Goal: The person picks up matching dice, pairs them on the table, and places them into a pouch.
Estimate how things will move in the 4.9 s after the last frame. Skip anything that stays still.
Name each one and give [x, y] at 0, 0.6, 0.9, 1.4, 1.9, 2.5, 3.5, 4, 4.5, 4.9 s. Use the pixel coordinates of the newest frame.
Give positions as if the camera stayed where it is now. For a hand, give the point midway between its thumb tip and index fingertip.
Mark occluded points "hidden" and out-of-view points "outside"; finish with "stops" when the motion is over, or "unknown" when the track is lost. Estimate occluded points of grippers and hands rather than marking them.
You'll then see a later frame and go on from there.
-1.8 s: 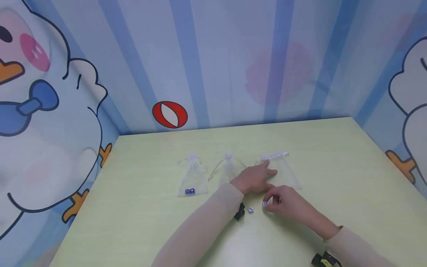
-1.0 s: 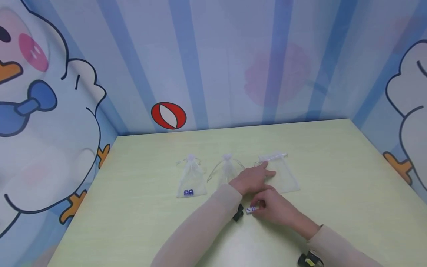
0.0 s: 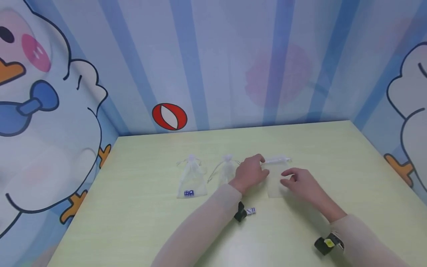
sheer white drawstring pouch: [279, 177] [278, 179] [277, 176] [272, 169] [269, 172] stops
left hand: [262, 163] [260, 161] [263, 160] [260, 162] [252, 162] [256, 165] stops
right hand: [275, 174] [282, 169] [282, 167] [278, 167] [277, 169] [273, 173] [272, 192] [252, 204] stops

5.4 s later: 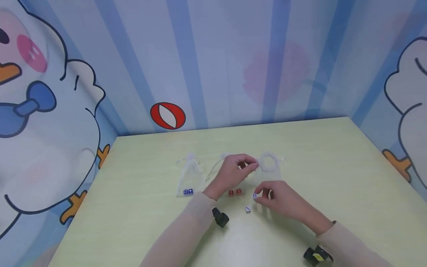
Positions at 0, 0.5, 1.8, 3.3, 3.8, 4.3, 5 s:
white die with blue pips: [255, 196] [263, 173] [273, 187] stops
white die with blue pips: [248, 209] [248, 209] [248, 209] [248, 209] [248, 201] [266, 165] [274, 158]
right hand: [251, 192] [258, 172] [263, 165] [245, 203] [245, 196] [262, 167] [270, 159]

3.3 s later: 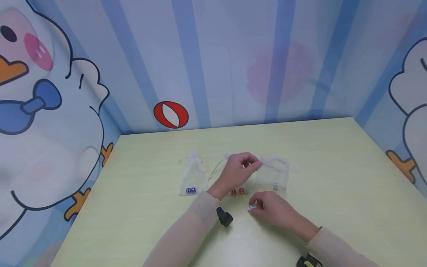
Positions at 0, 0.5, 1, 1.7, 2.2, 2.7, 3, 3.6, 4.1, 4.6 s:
white die with blue pips: [251, 208] [251, 200] [270, 165] [278, 158] [267, 185] stops
left hand: [257, 161] [257, 161] [257, 161] [258, 161] [258, 162] [257, 160] [257, 160] [254, 163] [248, 163] [243, 162]
right hand: [247, 203] [248, 196] [265, 166] [273, 158] [275, 158] [283, 160] [283, 165] [291, 160] [297, 158] [300, 157]

